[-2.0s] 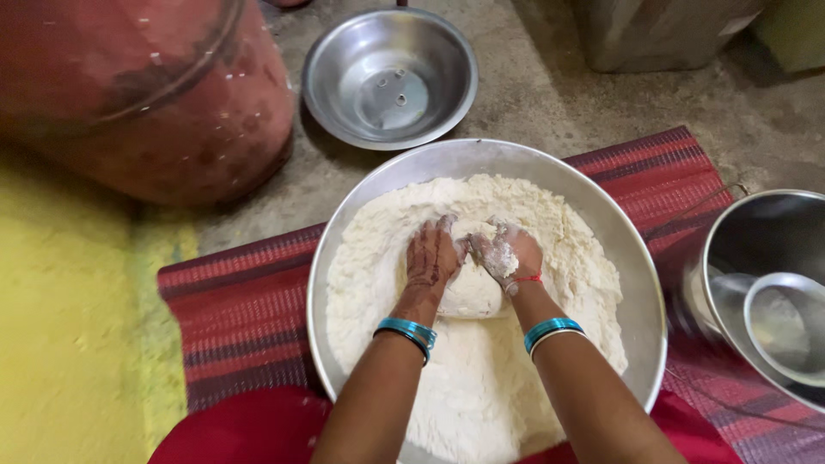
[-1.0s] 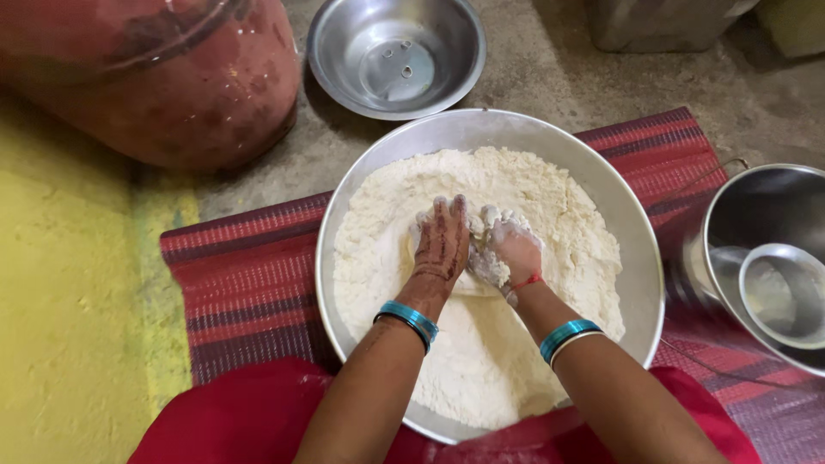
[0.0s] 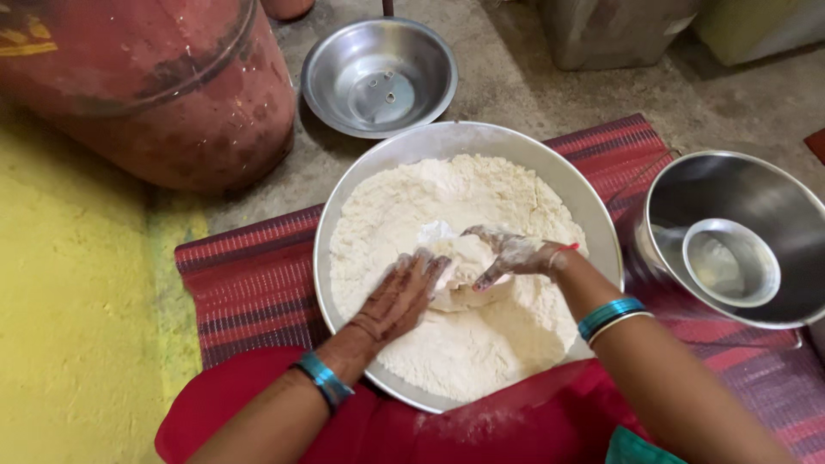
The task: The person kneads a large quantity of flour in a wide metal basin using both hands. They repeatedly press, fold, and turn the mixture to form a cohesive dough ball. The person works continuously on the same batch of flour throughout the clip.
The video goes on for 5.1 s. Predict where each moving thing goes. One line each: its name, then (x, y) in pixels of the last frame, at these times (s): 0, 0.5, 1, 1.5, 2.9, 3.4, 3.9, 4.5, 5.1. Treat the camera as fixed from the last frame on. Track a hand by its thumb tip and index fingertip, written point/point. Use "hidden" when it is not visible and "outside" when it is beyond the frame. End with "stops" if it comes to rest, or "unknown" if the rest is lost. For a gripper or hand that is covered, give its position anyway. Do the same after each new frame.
lump of white dough: (460, 269) (445, 262) (444, 256) (459, 257) (438, 255) (450, 263) (447, 275) (436, 262) (442, 262)
left hand: (422, 293)/(441, 261) (438, 275)/(437, 224) (442, 229)/(432, 197) (449, 271)/(434, 223) (435, 222)/(426, 202) (427, 253)/(433, 220) (440, 309)/(435, 244) (441, 271)/(426, 218) (446, 259)/(442, 212)
right hand: (479, 289)/(466, 229) (456, 273)/(455, 226) (455, 235)/(467, 212) (457, 261)/(460, 210) (458, 236)/(468, 226) (459, 262)/(465, 230) (464, 281)/(459, 266) (466, 259)/(470, 256) (453, 260)/(457, 229)

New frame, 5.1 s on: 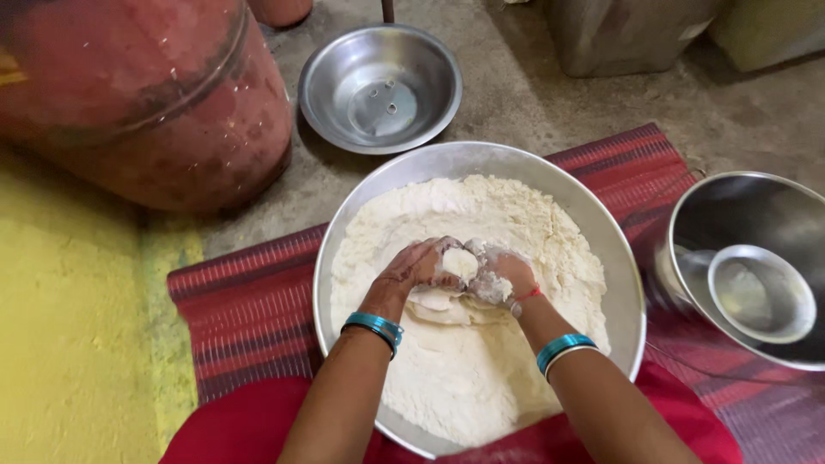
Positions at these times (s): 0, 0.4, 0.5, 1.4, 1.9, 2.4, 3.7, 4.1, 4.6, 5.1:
lump of white dough: (455, 284) (465, 287) (463, 285) (447, 293) (465, 299) (467, 289) (464, 301) (465, 283) (461, 278) (472, 294)
left hand: (459, 281)/(454, 231) (456, 323)/(450, 249) (460, 320)/(445, 241) (447, 270)/(440, 211) (449, 268)/(445, 233) (444, 240)/(439, 222) (461, 302)/(455, 255) (457, 244)/(457, 225) (451, 235)/(449, 209) (449, 342)/(464, 291)
right hand: (467, 281)/(471, 248) (490, 315)/(483, 255) (488, 297)/(487, 262) (464, 285)/(487, 278) (462, 270)/(452, 224) (463, 248)/(473, 237) (465, 302)/(474, 254) (473, 256)/(481, 232) (469, 250)/(478, 224) (482, 320)/(476, 249)

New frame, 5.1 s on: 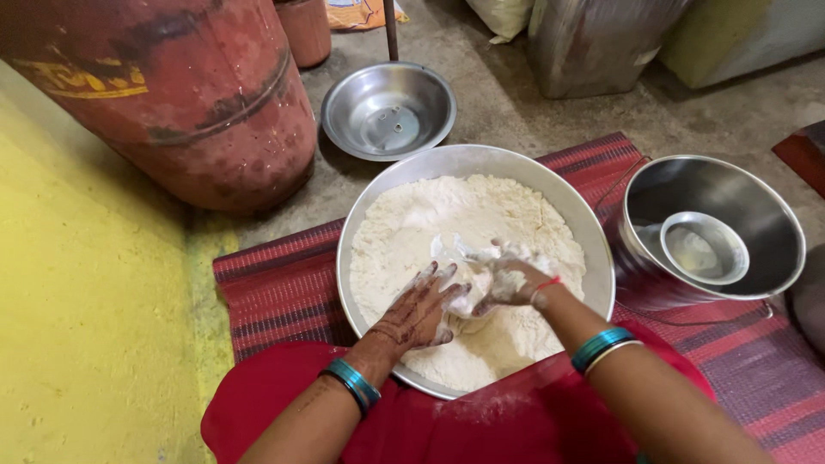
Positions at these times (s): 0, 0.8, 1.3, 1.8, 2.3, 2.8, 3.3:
lump of white dough: (465, 291) (449, 293) (454, 283) (456, 293) (457, 278) (451, 262) (459, 278)
left hand: (445, 337)/(458, 289) (447, 286)/(446, 249) (452, 250)/(450, 222) (422, 299)/(455, 254) (445, 283)/(445, 241) (445, 244)/(437, 212) (446, 258)/(444, 232)
right hand: (474, 314)/(468, 251) (469, 287)/(468, 278) (471, 264)/(476, 258) (492, 297)/(467, 269) (473, 287)/(461, 247) (484, 252)/(477, 239) (470, 260)/(477, 242)

